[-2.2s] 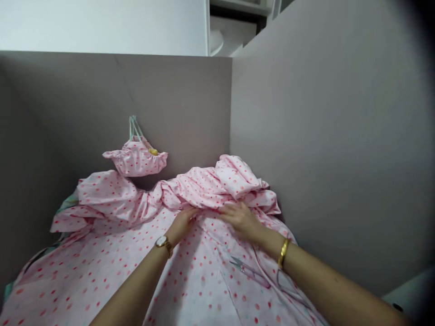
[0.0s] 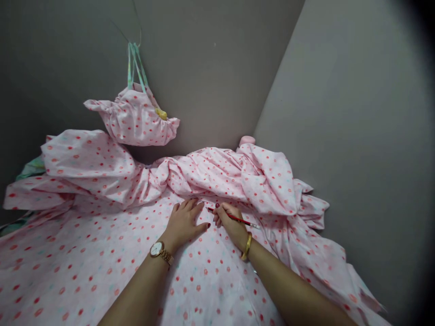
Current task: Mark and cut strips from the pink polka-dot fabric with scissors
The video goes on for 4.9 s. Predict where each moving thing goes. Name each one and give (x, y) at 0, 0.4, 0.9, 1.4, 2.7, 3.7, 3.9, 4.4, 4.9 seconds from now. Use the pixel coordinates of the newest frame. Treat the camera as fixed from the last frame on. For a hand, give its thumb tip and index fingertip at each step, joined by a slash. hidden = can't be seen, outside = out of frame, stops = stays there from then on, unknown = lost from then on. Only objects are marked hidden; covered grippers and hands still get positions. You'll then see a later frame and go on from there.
red pencil: (230, 216) (228, 215) (227, 216) (233, 225) (248, 251) (279, 299) (282, 302) (290, 317) outside
left hand: (208, 224)/(205, 204) (208, 224)/(205, 204) (208, 224)/(206, 205) (207, 223)/(205, 204) (216, 236)/(212, 215) (217, 240)/(216, 219) (231, 263)/(226, 239) (235, 269)/(228, 242) (239, 277)/(234, 251)
right hand: (216, 205)/(214, 214) (214, 204)/(211, 212) (213, 205)/(210, 214) (217, 213)/(215, 224) (227, 235)/(229, 249) (253, 276)/(258, 296) (254, 277)/(260, 298) (260, 287)/(272, 312) (274, 317)/outside

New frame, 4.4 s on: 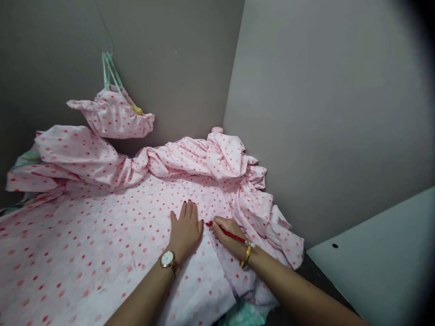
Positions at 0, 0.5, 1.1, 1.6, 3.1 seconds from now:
red pencil: (230, 235) (240, 252) (242, 258) (266, 295) (231, 242)
left hand: (200, 219)/(197, 205) (202, 222)/(201, 209) (207, 233)/(205, 217) stops
right hand: (213, 223)/(219, 234) (220, 236)/(226, 249) (222, 241)/(229, 255) (237, 270)/(247, 288) (213, 228)/(215, 240)

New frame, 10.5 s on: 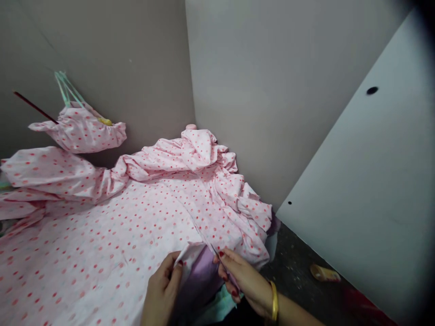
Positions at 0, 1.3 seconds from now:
left hand: (183, 264)/(187, 255) (182, 269)/(188, 264)

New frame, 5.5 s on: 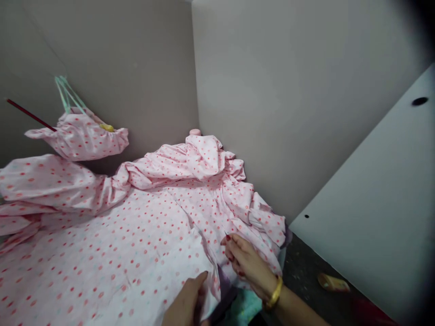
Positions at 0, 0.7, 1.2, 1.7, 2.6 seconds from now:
small lilac-handled scissors: (231, 244) (229, 282) (226, 278) (227, 276) (222, 266)
left hand: (201, 315)/(208, 278) (207, 293)/(212, 278) (206, 292)/(213, 279) (198, 268)/(199, 284) (202, 282)/(209, 289)
right hand: (226, 238)/(225, 248) (227, 268)/(221, 282) (223, 264)/(219, 278) (224, 262)/(219, 279) (220, 254)/(216, 267)

